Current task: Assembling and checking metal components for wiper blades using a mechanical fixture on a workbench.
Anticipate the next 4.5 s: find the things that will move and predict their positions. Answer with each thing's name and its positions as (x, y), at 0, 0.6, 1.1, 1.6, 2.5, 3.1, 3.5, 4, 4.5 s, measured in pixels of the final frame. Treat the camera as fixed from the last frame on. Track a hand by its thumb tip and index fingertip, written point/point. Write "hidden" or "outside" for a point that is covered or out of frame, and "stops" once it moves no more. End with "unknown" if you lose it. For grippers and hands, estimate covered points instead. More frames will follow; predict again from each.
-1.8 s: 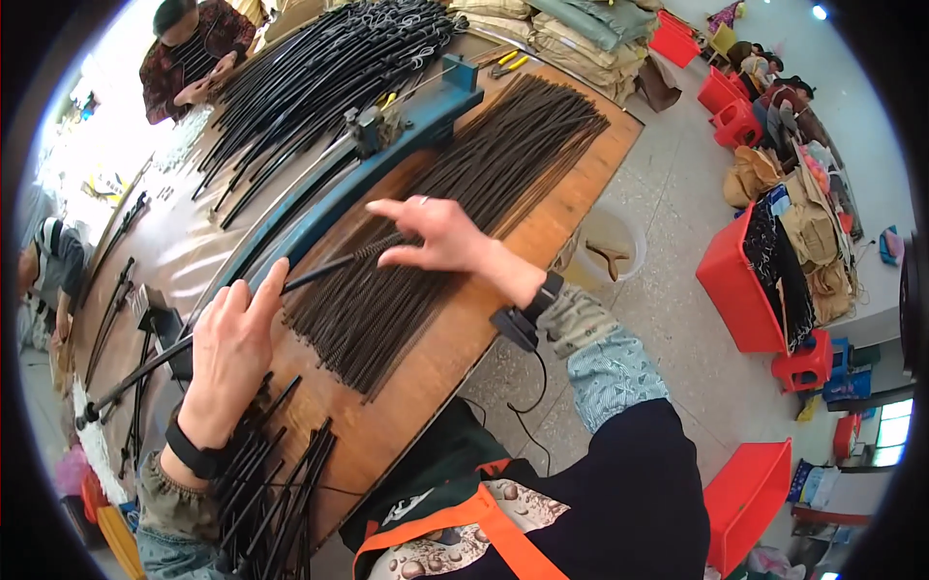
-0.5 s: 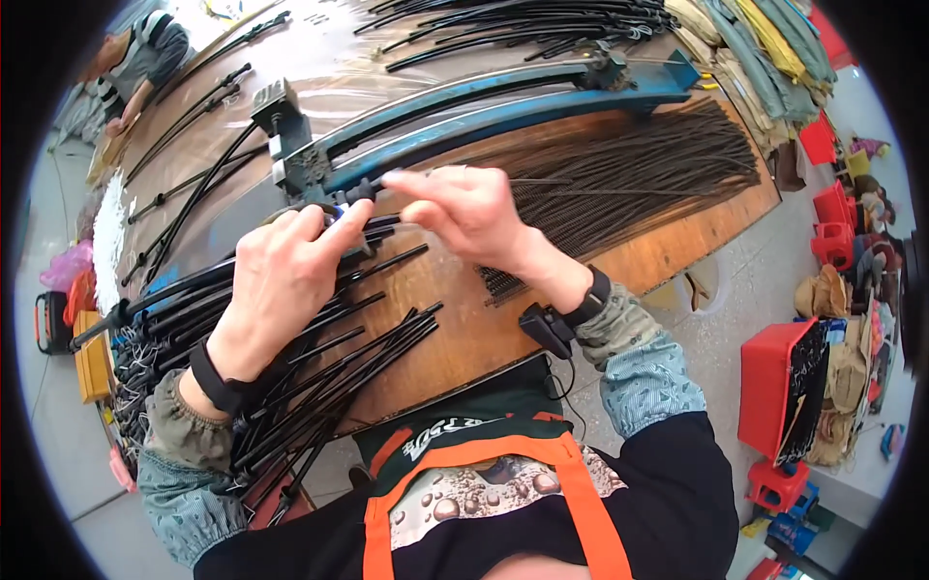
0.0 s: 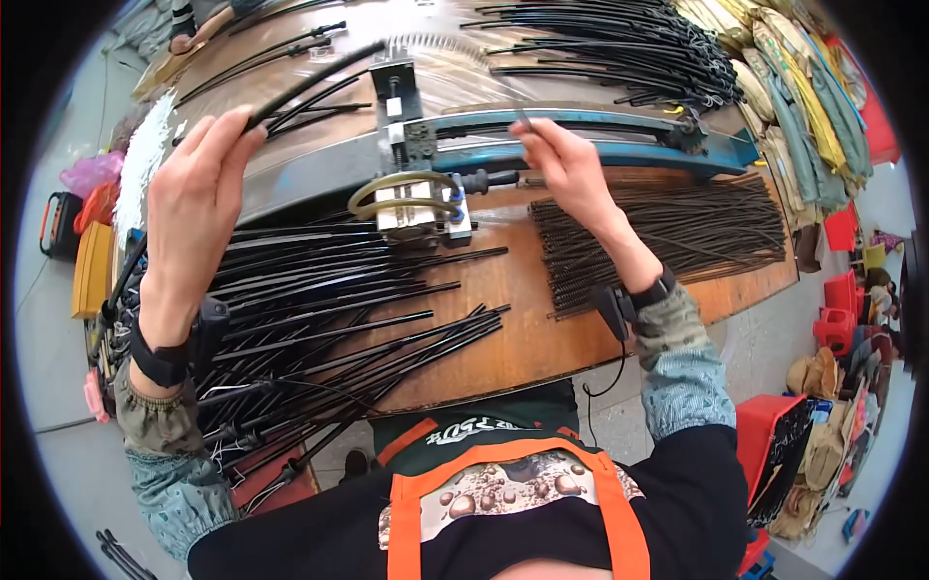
black metal shaft with plastic fittings: (218, 142) (153, 194) (232, 182) (257, 168) (262, 168) (252, 138) (252, 153) stops
long coil spring: (496, 75) (356, 53) (528, 106) (534, 116) hidden hidden hidden hidden hidden
black metal shaft with plastic fittings: hidden hidden hidden hidden hidden hidden (339, 282) (326, 310) (306, 347)
long coil spring: hidden hidden hidden hidden hidden hidden (522, 239) (555, 294) (548, 312)
left hand: (253, 134)/(254, 104) (175, 189)/(170, 167) (316, 155)/(316, 141) (366, 134)/(355, 134) (364, 138)/(352, 141) (294, 137)/(291, 132) (423, 264)/(421, 261) (376, 316)/(385, 298) (377, 334)/(392, 315)
right hand: (522, 133)/(512, 120) (352, 120)/(355, 114) (562, 109)/(567, 110) (569, 111)/(578, 115) (522, 192)/(512, 170) (497, 225)/(481, 210) (505, 236)/(500, 222) (506, 237)/(487, 215) (513, 308)/(504, 288)

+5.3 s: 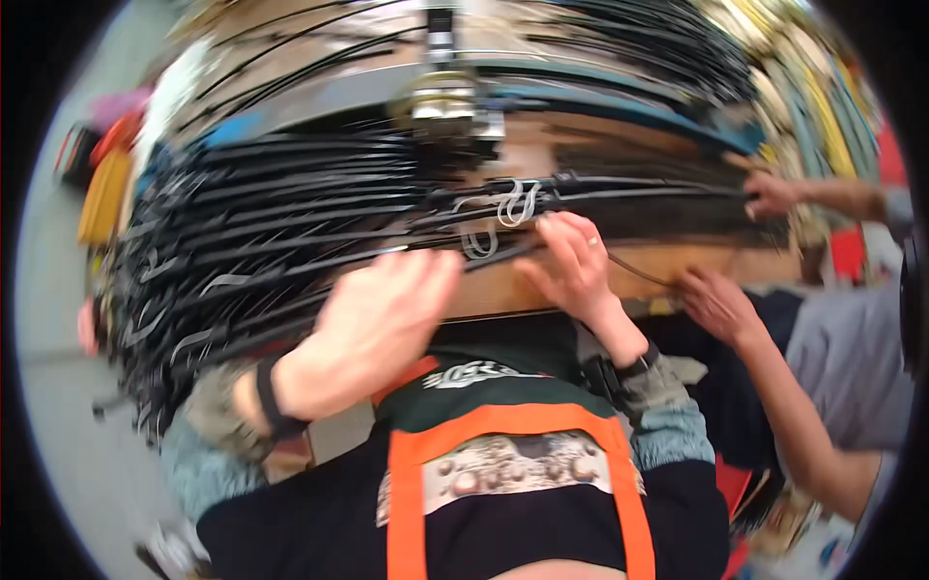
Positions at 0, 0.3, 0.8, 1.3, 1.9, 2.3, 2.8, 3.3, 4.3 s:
black metal shaft with plastic fittings: (348, 290) (432, 231) (425, 225) (375, 248) (280, 104) (189, 92) (208, 86) (292, 72) (290, 84)
long coil spring: (617, 261) (651, 251) (648, 237) (599, 230) (602, 86) outside (381, 26) (568, 74) hidden
left hand: (417, 299)/(437, 269) (416, 253)/(461, 218) (411, 249)/(448, 221) (403, 256)/(428, 231) (303, 120)/(309, 86) (224, 81)/(219, 62) (233, 82)/(230, 69) (399, 64)/(387, 65) (394, 73)/(379, 75)
right hand: (527, 247)/(537, 216) (573, 225)/(587, 200) (554, 234)/(563, 212) (532, 259)/(536, 234) (593, 146)/(590, 130) (426, 41)/(424, 39) (403, 58)/(412, 53) (606, 74)/(610, 77) (577, 77)/(574, 63)

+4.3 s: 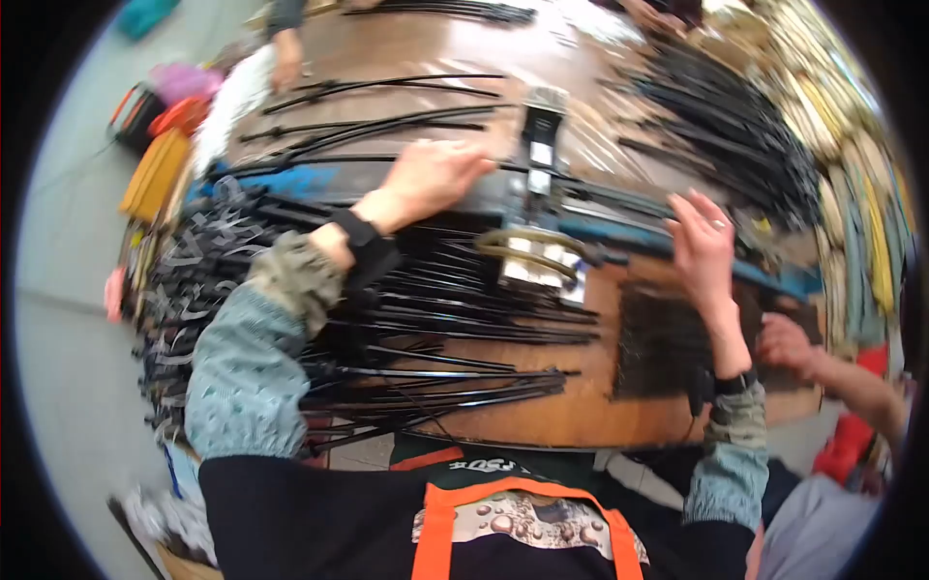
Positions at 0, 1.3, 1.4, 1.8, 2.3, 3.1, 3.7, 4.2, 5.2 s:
black metal shaft with plastic fittings: (377, 158) (381, 146) (359, 152) stops
black metal shaft with plastic fittings: hidden hidden hidden (443, 311) (407, 174) (297, 160) (402, 146) (392, 157) (402, 151)
long coil spring: hidden hidden hidden (673, 344) (694, 241) (528, 90) (664, 207) (652, 203) hidden
left hand: (491, 169)/(474, 165) (398, 136)/(395, 129) (413, 192)/(411, 191) (494, 337)/(521, 318) (474, 211)/(523, 178) (312, 169)/(321, 135) (496, 166)/(500, 156) (498, 165)/(485, 166) (495, 173)/(483, 173)
right hand: (672, 222)/(674, 207) (586, 369)/(587, 357) (587, 352)/(582, 336) (619, 330)/(624, 317) (684, 287)/(690, 271) (526, 153)/(526, 145) (704, 223)/(707, 218) (689, 215)/(694, 215) (620, 265)/(626, 250)

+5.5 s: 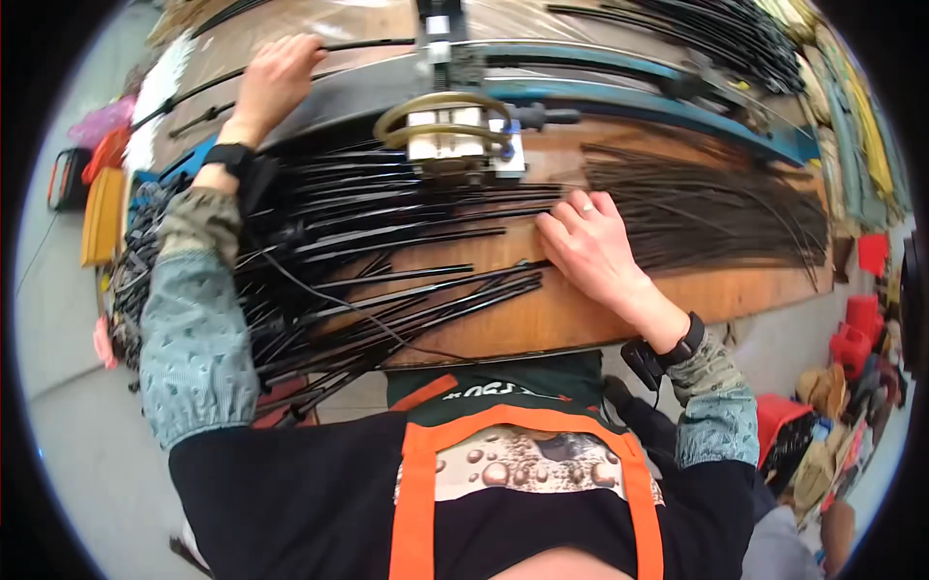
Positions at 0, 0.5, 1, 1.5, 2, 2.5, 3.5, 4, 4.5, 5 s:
black metal shaft with plastic fittings: (261, 65) outside stops
black metal shaft with plastic fittings: hidden (297, 268) (186, 233) (144, 144) (164, 130) (252, 101) (287, 85) (256, 72) (242, 99) hidden
long coil spring: hidden (609, 213) (655, 126) outside (423, 12) (601, 68) hidden hidden hidden hidden
black metal shaft with plastic fittings: hidden hidden hidden hidden hidden hidden hidden hidden (350, 245) (241, 72)
long coil spring: hidden hidden hidden hidden hidden hidden hidden hidden (639, 194) (620, 69)
left hand: (324, 51)/(324, 46) (438, 243)/(448, 221) (399, 148)/(399, 124) (182, 123)/(178, 93) (218, 113)/(217, 90) (402, 63)/(391, 61) (393, 67)/(380, 72) (321, 48)/(319, 42) (453, 232)/(475, 200) (297, 66)/(311, 37)
right hand: (552, 232)/(554, 223) (553, 220)/(548, 203) (657, 155)/(659, 131) (436, 34)/(433, 30) (471, 35)/(481, 32) (658, 72)/(663, 73) (574, 136)/(569, 116) (549, 210)/(551, 200) (574, 187)/(582, 167) (646, 124)/(646, 103)

